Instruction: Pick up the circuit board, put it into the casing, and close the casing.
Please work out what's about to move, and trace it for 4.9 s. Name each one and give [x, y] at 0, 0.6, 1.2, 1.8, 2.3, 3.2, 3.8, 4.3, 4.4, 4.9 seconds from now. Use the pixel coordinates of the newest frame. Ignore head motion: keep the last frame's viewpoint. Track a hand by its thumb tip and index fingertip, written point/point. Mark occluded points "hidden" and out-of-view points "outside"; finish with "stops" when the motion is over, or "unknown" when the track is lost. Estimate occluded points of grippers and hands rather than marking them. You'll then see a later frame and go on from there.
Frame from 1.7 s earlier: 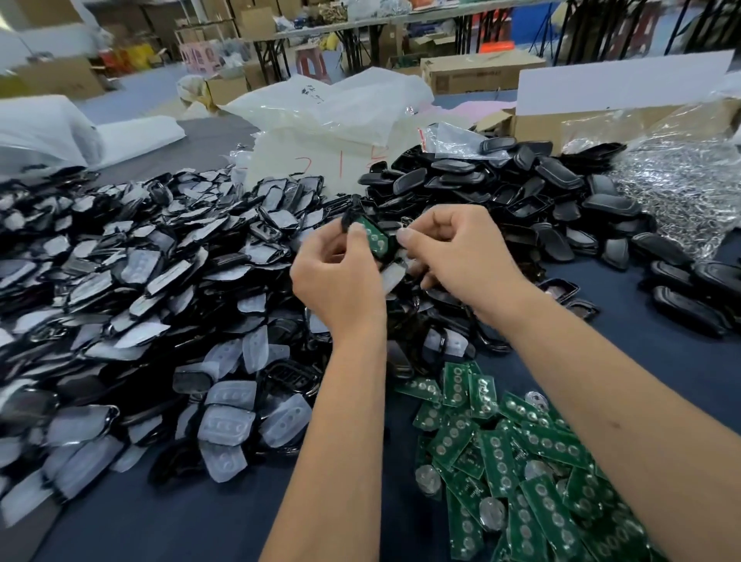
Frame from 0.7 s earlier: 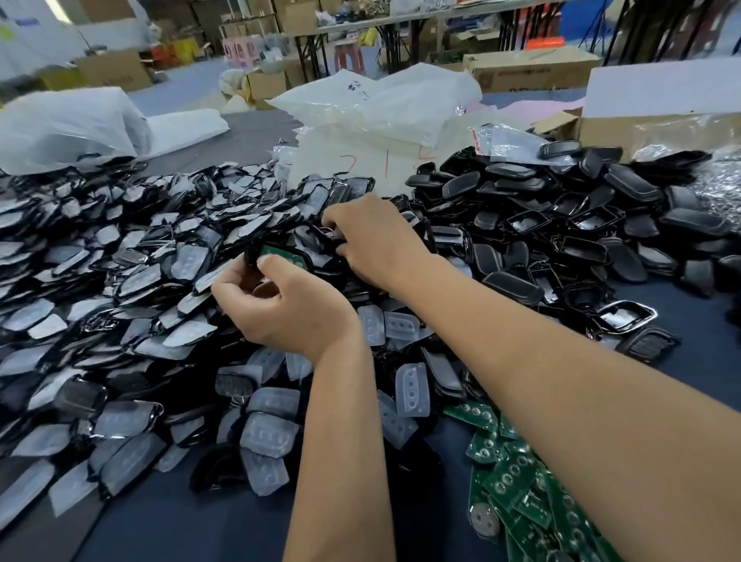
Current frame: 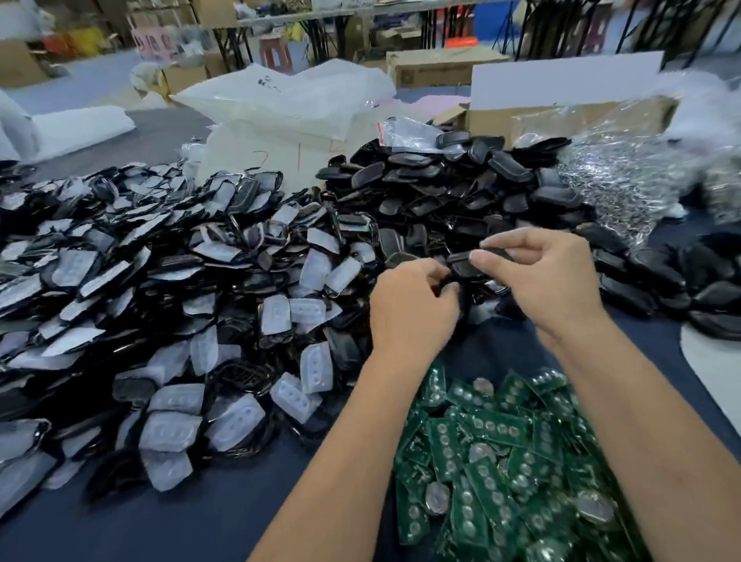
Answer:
green circuit board: [323, 273] [452, 306] [454, 314] [454, 315] [455, 304] [426, 271] [445, 259] hidden hidden hidden
black key fob back casing: [402, 262] [452, 310] [455, 318] [456, 319] [459, 307] [424, 268] [447, 257] [470, 268] [469, 268] [471, 276]
left hand: [453, 284]/[448, 278] [445, 266]/[449, 260] [452, 269]/[460, 280] [453, 270]/[464, 274] [459, 281]/[458, 279] [423, 265]/[418, 249] [448, 265]/[447, 265] [480, 288]/[473, 261] [478, 287]/[471, 259] [465, 295]/[468, 275]
right hand: [468, 252]/[483, 246] [483, 252]/[480, 247] [491, 255]/[488, 243] [484, 264]/[486, 234] [463, 252]/[474, 239] [485, 261]/[463, 252] [482, 263]/[466, 255] [478, 258]/[468, 261] [478, 256]/[472, 262] [473, 276]/[472, 257]

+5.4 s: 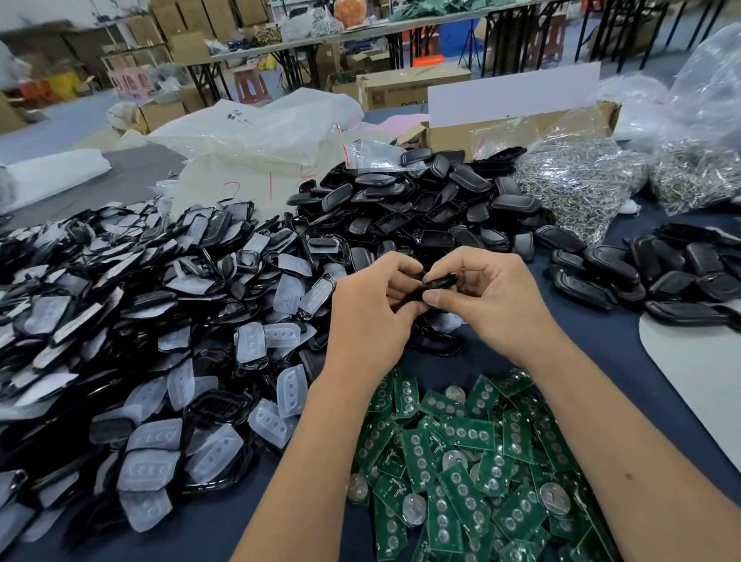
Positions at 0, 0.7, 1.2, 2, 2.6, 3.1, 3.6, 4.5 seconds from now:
black key fob back casing: [431, 289] [413, 276] [422, 269] [674, 289] stops
black key fob front casing with button pad: [433, 284] [412, 271] [422, 264] [674, 282] stops
green circuit board: hidden [482, 392] [482, 392] [482, 392] [498, 391] [430, 272] [415, 281] [412, 297]
black key fob back casing: hidden hidden hidden hidden [442, 257] [424, 282] [400, 300] [409, 307]
left hand: [425, 305]/[422, 275] [430, 292]/[415, 284] [427, 273]/[422, 277] [472, 258]/[456, 240] [441, 264]/[438, 241] [412, 271]/[412, 268] [388, 302]/[399, 292] [400, 304]/[404, 291]
right hand: [426, 297]/[428, 282] [432, 261]/[448, 300] [443, 254]/[452, 290] [558, 255]/[549, 251] [492, 389]/[502, 366] [451, 268]/[436, 263] [433, 274]/[431, 279] [422, 285]/[427, 289]

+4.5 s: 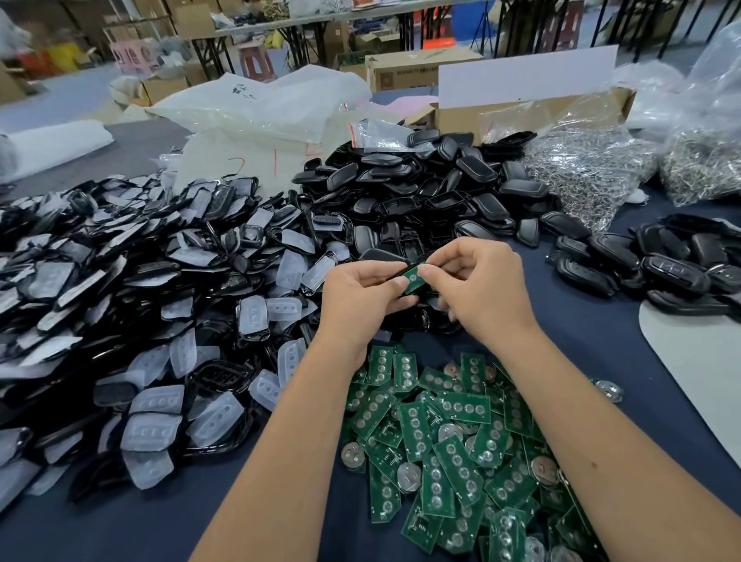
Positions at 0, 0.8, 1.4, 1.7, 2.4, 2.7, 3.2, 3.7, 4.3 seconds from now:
green circuit board: [413, 279] [414, 276] [338, 221] [171, 250] [174, 247] [404, 277] [411, 303] stops
black key fob back casing: [411, 286] [413, 273] [325, 217] [137, 252] [148, 247] [386, 265] [412, 306] stops
black key fob front casing with button pad: hidden hidden hidden hidden [245, 224] [421, 221] [442, 269] [416, 238] [421, 250]
left hand: [402, 284]/[407, 271] [406, 285]/[408, 267] [317, 224]/[314, 229] [122, 258]/[123, 254] [131, 254]/[135, 252] [385, 252]/[379, 238] [418, 269]/[427, 267] [407, 248]/[409, 243] [416, 256]/[418, 254]
right hand: [425, 265]/[430, 269] [417, 272]/[440, 259] [335, 225]/[343, 223] [217, 252]/[220, 255] [271, 224]/[265, 231] [447, 212]/[432, 217] [452, 243]/[442, 245] [444, 240]/[453, 223] [435, 256]/[438, 230]

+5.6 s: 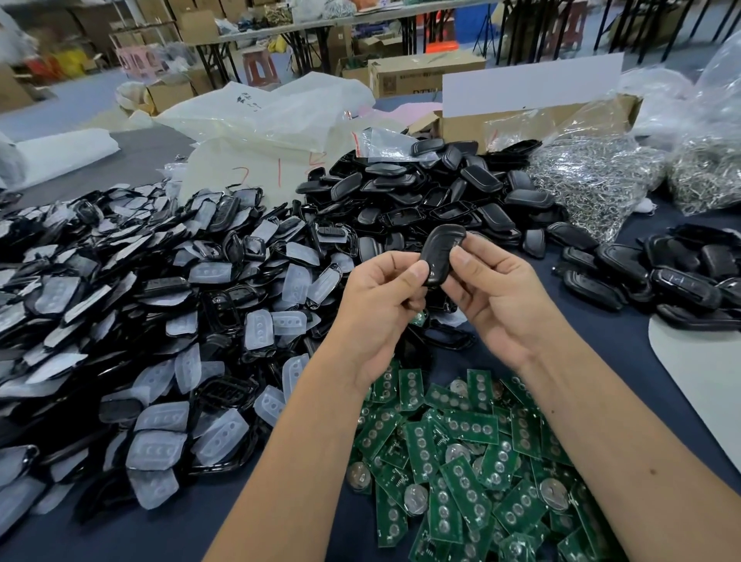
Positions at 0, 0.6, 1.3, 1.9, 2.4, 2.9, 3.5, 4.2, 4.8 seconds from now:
green circuit board: [418, 317] [420, 316] [413, 292] [394, 282] [400, 280] hidden hidden hidden hidden
black key fob back casing: [417, 321] [414, 307] [411, 292] [392, 280] [399, 277] [434, 274] [433, 282] [444, 288] [437, 284]
black key fob front casing with button pad: [440, 251] [445, 263] [440, 265] [442, 269] [436, 278] [445, 271] [440, 275] [447, 282] [438, 278]
left hand: [421, 270]/[429, 268] [432, 277]/[425, 268] [404, 273]/[391, 273] [392, 278]/[390, 265] [402, 278]/[395, 276] [429, 284]/[427, 273] [439, 295]/[441, 280] [430, 301]/[435, 278] [438, 304]/[424, 279]
right hand: [455, 258]/[443, 238] [451, 248]/[447, 248] [454, 258]/[434, 250] [457, 262]/[437, 254] [450, 273]/[431, 266] [441, 276]/[436, 269] [435, 273]/[441, 274] [439, 290]/[444, 278] [438, 278]/[441, 262]

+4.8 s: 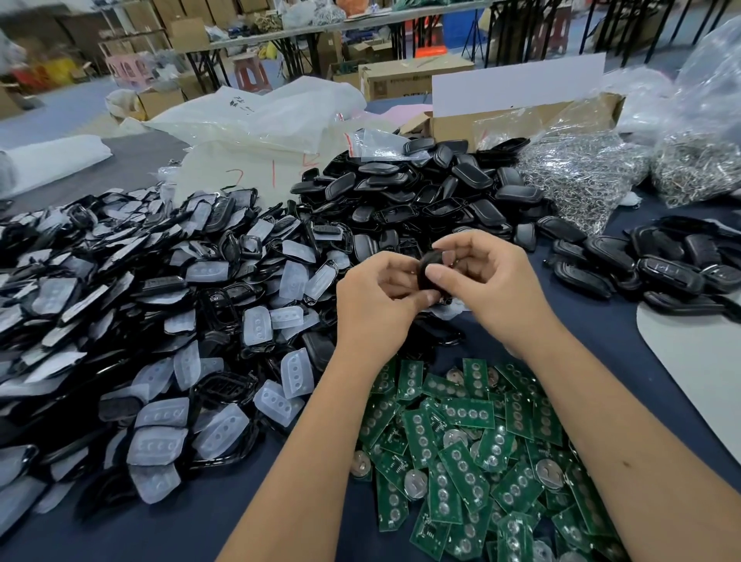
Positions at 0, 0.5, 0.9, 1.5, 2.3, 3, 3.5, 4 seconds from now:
black key fob back casing: [431, 276] [421, 272] [422, 272] [486, 224] [657, 252] stops
black key fob front casing with button pad: [432, 270] [421, 266] [422, 266] [487, 219] [657, 245] stops
green circuit board: hidden [474, 377] [474, 377] [474, 377] [474, 377] [475, 380] [437, 274] [444, 250]
black key fob back casing: hidden hidden hidden hidden hidden [473, 264] [416, 243] [419, 272]
left hand: [433, 297]/[419, 273] [438, 288]/[420, 277] [435, 290]/[419, 277] [472, 246]/[464, 231] [402, 271]/[422, 261] [461, 272]/[455, 266] [409, 242]/[399, 247] [395, 272]/[403, 266]
right hand: [432, 270]/[435, 255] [440, 249]/[447, 284] [437, 249]/[455, 289] [493, 229]/[487, 255] [457, 285]/[503, 286] [456, 359]/[476, 350] [446, 266]/[452, 271] [450, 256]/[447, 240]

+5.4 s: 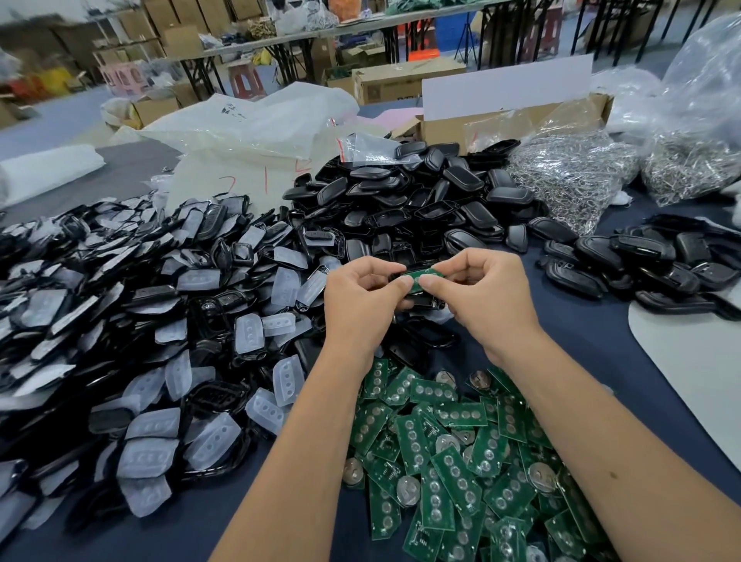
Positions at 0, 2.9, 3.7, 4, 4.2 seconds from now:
green circuit board: [421, 279] [179, 258] [407, 304] hidden hidden
black key fob back casing: [419, 290] [159, 263] [407, 309] [418, 307] [425, 305]
black key fob front casing with button pad: hidden [278, 220] [423, 289] [441, 282] [433, 262]
left hand: [404, 283]/[403, 276] [151, 261]/[156, 259] [399, 260]/[406, 264] [432, 289]/[429, 280] [420, 277]/[418, 268]
right hand: [420, 276]/[434, 276] [287, 227]/[307, 257] [424, 279]/[417, 269] [442, 257]/[448, 250] [438, 257]/[444, 241]

